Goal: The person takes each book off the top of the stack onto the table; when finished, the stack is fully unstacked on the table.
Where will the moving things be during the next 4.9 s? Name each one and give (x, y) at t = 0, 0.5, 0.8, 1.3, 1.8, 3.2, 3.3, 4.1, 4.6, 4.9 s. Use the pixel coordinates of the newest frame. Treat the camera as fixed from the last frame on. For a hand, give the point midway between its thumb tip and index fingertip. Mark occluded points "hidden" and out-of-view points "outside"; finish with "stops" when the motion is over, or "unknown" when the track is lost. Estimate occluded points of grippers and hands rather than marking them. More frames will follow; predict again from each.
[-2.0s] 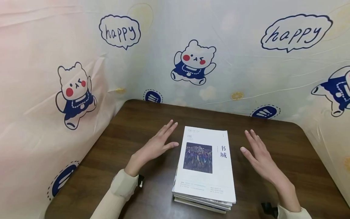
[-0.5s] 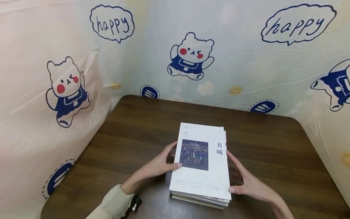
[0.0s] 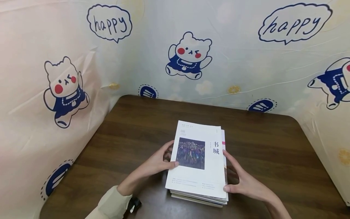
white magazine with dark picture: (198, 156) (197, 154) (197, 153) (191, 151) (183, 145) (159, 123) (158, 122) (148, 111) (145, 115) (144, 115)
left hand: (172, 152) (173, 150) (171, 149) (166, 147) (157, 141) (134, 124) (132, 122) (124, 111) stops

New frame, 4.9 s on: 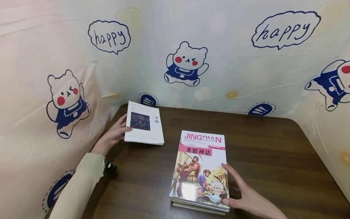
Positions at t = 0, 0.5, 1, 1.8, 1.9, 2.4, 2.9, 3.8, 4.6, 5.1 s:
white magazine with dark picture: (144, 123) (142, 123) (139, 122) (137, 121) stops
left hand: (124, 121) (122, 120) (120, 119) (116, 119) (116, 120) (115, 120) (114, 121) (126, 112) (156, 121) (167, 139)

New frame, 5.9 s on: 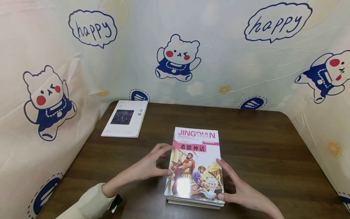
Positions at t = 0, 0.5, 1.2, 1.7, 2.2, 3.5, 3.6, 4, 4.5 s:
pink and white Greek myths book: (195, 161) (195, 161) (196, 160) (196, 160) (196, 160) (186, 155) (186, 154) (183, 146) (174, 129)
left hand: (169, 160) (172, 167) (171, 165) (173, 164) (174, 166) (163, 159) (163, 159) (161, 151) (153, 135)

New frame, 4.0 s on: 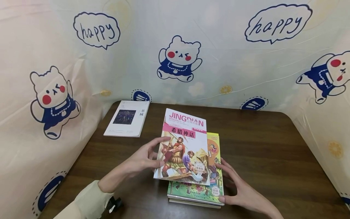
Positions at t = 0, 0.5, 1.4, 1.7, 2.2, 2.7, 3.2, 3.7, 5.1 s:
pink and white Greek myths book: (184, 145) (176, 128) (167, 115) (164, 111) (159, 104) (159, 102) (159, 104) (160, 106) (162, 116)
left hand: (162, 150) (155, 134) (147, 118) (145, 114) (141, 107) (140, 105) (142, 106) (141, 107) (146, 117)

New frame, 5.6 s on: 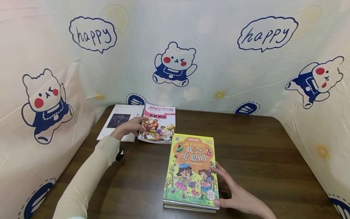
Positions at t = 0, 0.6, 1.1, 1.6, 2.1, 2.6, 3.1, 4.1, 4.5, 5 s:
left hand: (142, 125) (141, 128) (143, 122) (147, 128) (157, 150) (165, 167) (168, 173) stops

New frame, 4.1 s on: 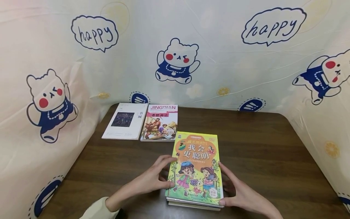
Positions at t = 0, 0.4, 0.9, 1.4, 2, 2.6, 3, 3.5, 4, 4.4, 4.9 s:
green and orange cartoon children's book: (195, 165) (192, 164) (193, 165) (191, 162) (187, 142) (188, 125) (191, 116) (194, 109) (194, 107) (196, 110) (197, 115)
left hand: (171, 171) (169, 172) (171, 172) (171, 167) (168, 146) (170, 131) (173, 121) (176, 113) (178, 110) (181, 113) (184, 116)

